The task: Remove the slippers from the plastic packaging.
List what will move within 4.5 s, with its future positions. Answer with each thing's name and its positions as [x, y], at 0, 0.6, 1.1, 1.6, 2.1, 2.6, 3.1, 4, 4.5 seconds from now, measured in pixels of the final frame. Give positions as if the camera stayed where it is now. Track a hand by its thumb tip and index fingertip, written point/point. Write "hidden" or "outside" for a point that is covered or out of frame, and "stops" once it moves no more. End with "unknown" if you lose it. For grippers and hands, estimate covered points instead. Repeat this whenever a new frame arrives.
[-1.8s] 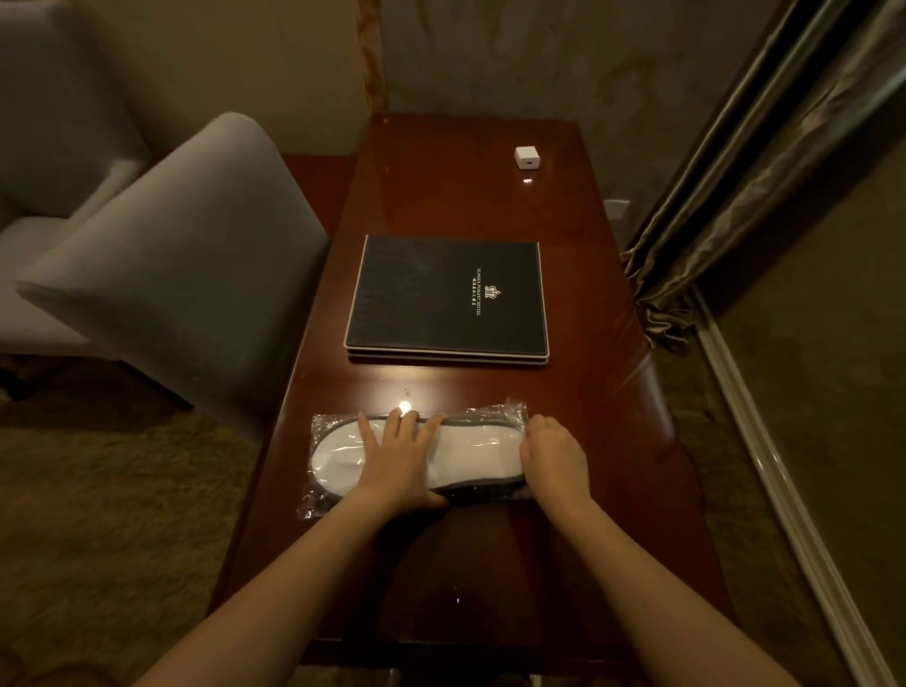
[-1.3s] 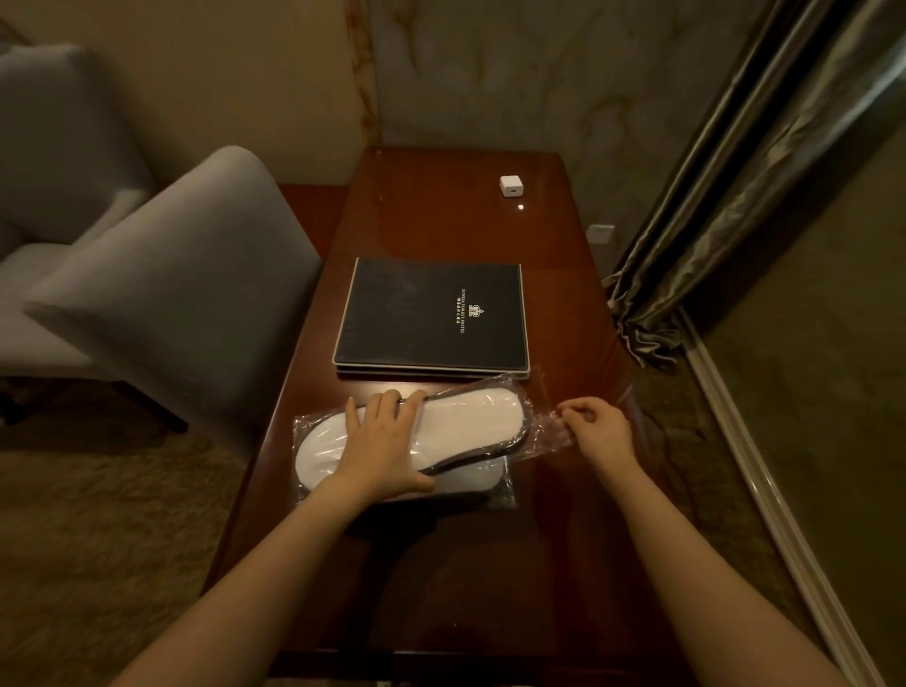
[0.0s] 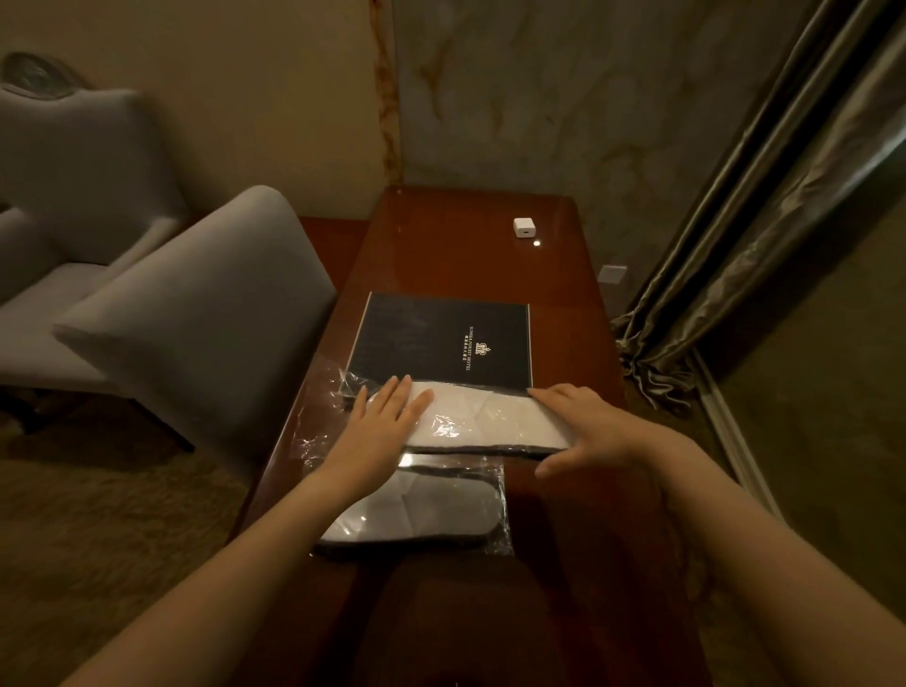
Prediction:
stacked pair of white slippers: [478, 419] [517, 404] [527, 414] [605, 498] [592, 514] [595, 539] stops
white slipper with dark trim: [408, 509] [408, 509] [408, 509] [408, 509] [408, 509] [408, 509] [395, 515] [372, 434] [381, 452]
clear plastic wrapper: [453, 418] [473, 393] [488, 390] [460, 413] [465, 425] [440, 449] stops
clear plastic wrapper: [408, 510] [408, 510] [408, 510] [408, 510] [408, 510] [408, 510] [392, 516] [375, 438] [377, 445]
left hand: [394, 433]/[426, 380] [458, 435]/[461, 378] [462, 433]/[474, 388] [457, 458]/[460, 409] [460, 462]/[458, 411] [454, 550]/[469, 468] [436, 567]/[447, 486] [414, 452]/[426, 424] [416, 407]/[419, 411]
right hand: [530, 468]/[525, 384] [562, 445]/[556, 369] [568, 461]/[562, 394] [632, 565]/[651, 500] [572, 583]/[625, 548] [481, 525]/[501, 497] [484, 528]/[492, 503] [533, 409]/[528, 413] [499, 409]/[498, 390]

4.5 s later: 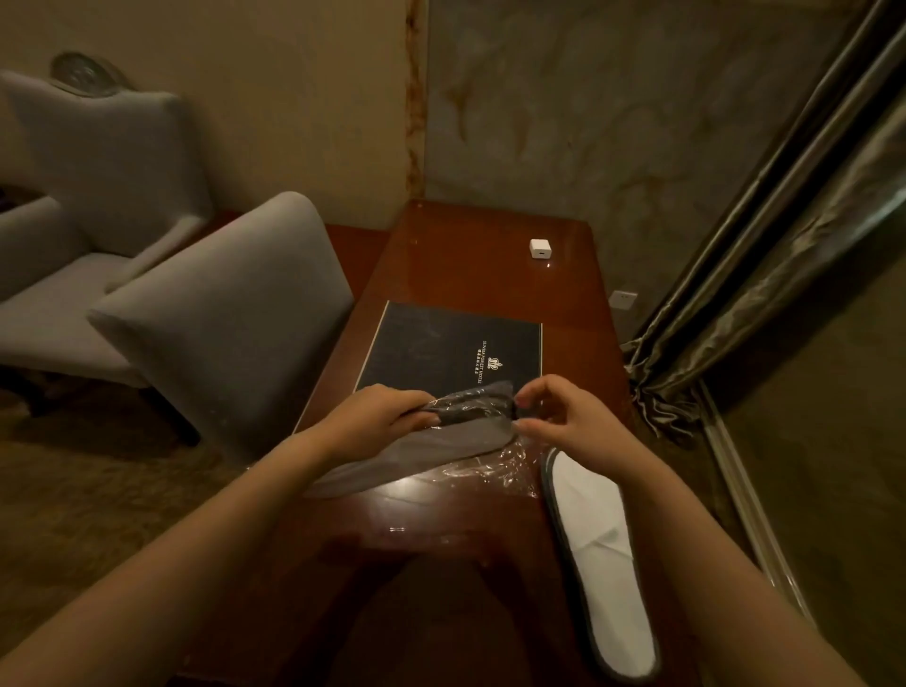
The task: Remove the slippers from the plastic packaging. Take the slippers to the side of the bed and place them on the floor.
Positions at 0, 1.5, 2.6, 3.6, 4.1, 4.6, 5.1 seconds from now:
stacked pair of white slippers: [602, 559] [602, 559] [598, 553] [574, 435] outside outside outside
white slipper with dark trim: [403, 453] [615, 350] [518, 490] [458, 444] outside outside outside
clear plastic wrapper: [399, 446] [410, 475] [341, 482] [341, 482] [341, 482] hidden hidden
left hand: [433, 414]/[435, 418] [371, 473]/[393, 442] [518, 487]/[499, 453] [463, 437]/[429, 404] outside outside outside
right hand: [514, 422]/[515, 403] [715, 294]/[708, 288] [595, 526]/[639, 507] [567, 421]/[566, 377] outside outside outside

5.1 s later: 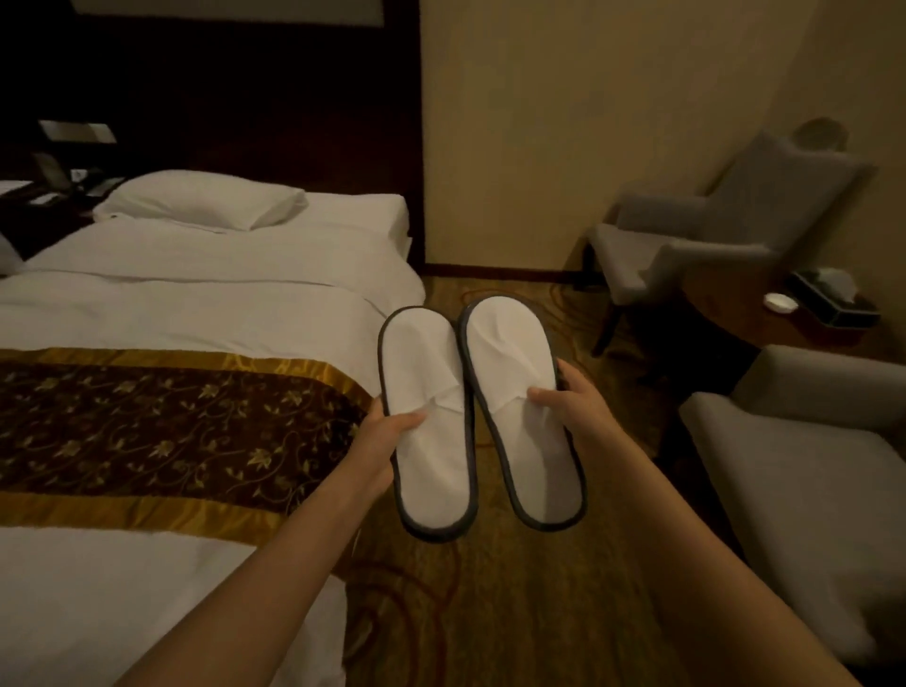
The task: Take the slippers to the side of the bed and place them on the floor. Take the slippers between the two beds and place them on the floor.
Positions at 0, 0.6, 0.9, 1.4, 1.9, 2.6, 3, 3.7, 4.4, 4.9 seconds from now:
stacked pair of white slippers: [521, 411] [457, 295] [435, 306] [427, 422] [409, 469] [417, 430] [417, 430] hidden hidden hidden
white slipper with dark trim: [428, 422] [408, 327] [404, 345] [412, 471] [403, 520] [425, 480] [402, 410] [224, 501] outside hidden
left hand: [428, 409]/[415, 384] [408, 323]/[398, 318] [403, 344]/[392, 338] [413, 469]/[399, 476] [403, 520]/[392, 523] [416, 479]/[405, 480] [401, 409]/[376, 414] [211, 512]/[144, 520] outside unknown
right hand: [526, 385]/[542, 356] [457, 296]/[453, 284] [431, 310]/[421, 301] [422, 425]/[411, 419] [401, 468]/[400, 464] [399, 451]/[389, 449] [376, 381]/[359, 377] [189, 458]/[97, 488] outside outside

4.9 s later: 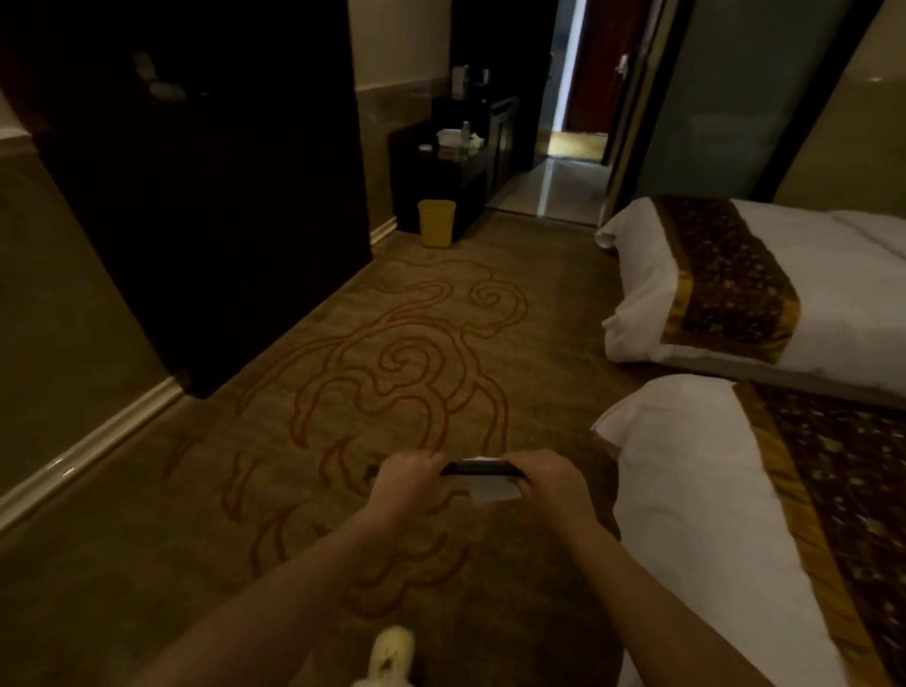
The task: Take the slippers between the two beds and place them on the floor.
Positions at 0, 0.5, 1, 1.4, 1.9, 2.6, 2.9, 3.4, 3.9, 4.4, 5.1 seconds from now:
white slipper with dark trim: [467, 476] [532, 334] [593, 253] [671, 237] [762, 271] [861, 363] [823, 437] [811, 478] [839, 477] [862, 495] [861, 493]
white slipper with dark trim: hidden hidden hidden hidden hidden hidden hidden hidden [809, 470] [813, 472] [827, 462]
left hand: [451, 472]/[452, 456] [521, 322]/[522, 323] [586, 256]/[597, 238] [651, 247]/[682, 223] [742, 273]/[782, 267] [841, 358]/[883, 363] [804, 429]/[842, 437] [793, 470]/[827, 475] [820, 469]/[853, 474] [839, 484]/[870, 489] [819, 461]/[826, 465]
right hand: [504, 479]/[498, 464] [561, 333]/[558, 333] [615, 255]/[615, 252] [692, 235]/[693, 233] [752, 282]/[786, 270] [846, 367]/[885, 369] [811, 441]/[843, 444] [796, 484]/[834, 486] [824, 483]/[864, 485] [794, 478]/[833, 486] [839, 476]/[837, 482]

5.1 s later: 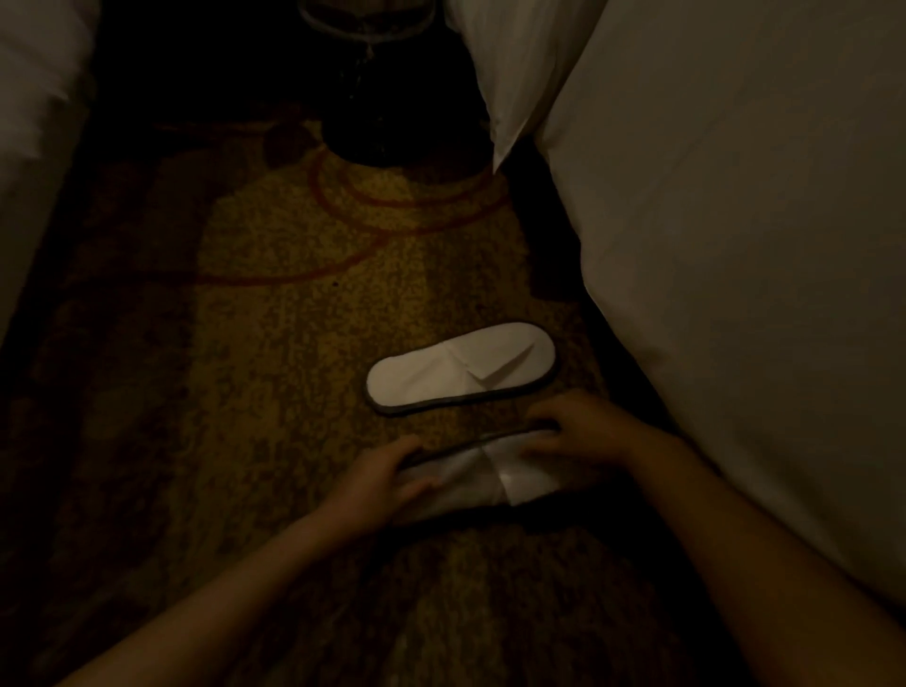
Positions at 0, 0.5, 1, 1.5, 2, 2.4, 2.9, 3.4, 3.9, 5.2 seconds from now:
white slipper with dark trim: [462, 367] [462, 367] [462, 367] [462, 367] [462, 367] [462, 367] [462, 367] [449, 357] [497, 374] [475, 378]
white slipper with dark trim: [484, 476] [478, 499] [491, 496] [531, 525] [494, 518] [507, 485] stops
left hand: [437, 476]/[438, 456] [442, 488]/[419, 451] [376, 443]/[357, 406] stops
right hand: [516, 442]/[532, 446] [511, 469]/[509, 423] [500, 543]/[479, 435] [490, 480]/[575, 481] [522, 540]/[458, 461] [519, 529]/[487, 430] [464, 431]/[474, 348] [446, 396]/[449, 316] [457, 338]/[501, 355] [454, 425]/[440, 335]

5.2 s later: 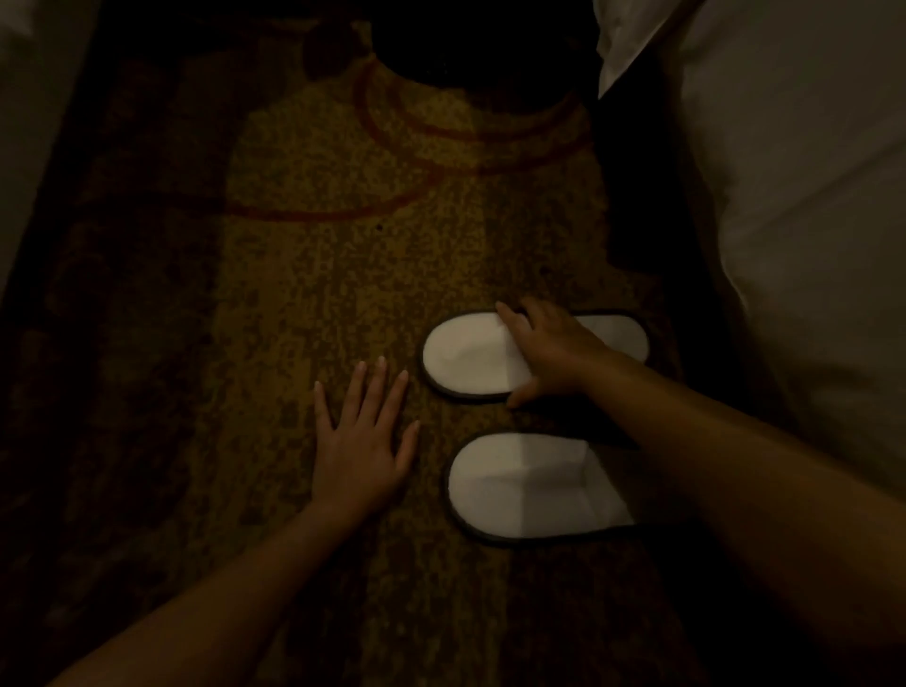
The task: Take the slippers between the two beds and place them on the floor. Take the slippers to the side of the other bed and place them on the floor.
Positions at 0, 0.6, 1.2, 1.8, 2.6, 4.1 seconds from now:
white slipper with dark trim: [534, 353] [547, 352] [560, 347] [560, 347] hidden hidden
left hand: [414, 421]/[399, 371] [415, 421]/[398, 371] [423, 393]/[401, 341] unknown
right hand: [504, 404]/[497, 298] [516, 404]/[511, 300] [524, 359]/[539, 295] unknown

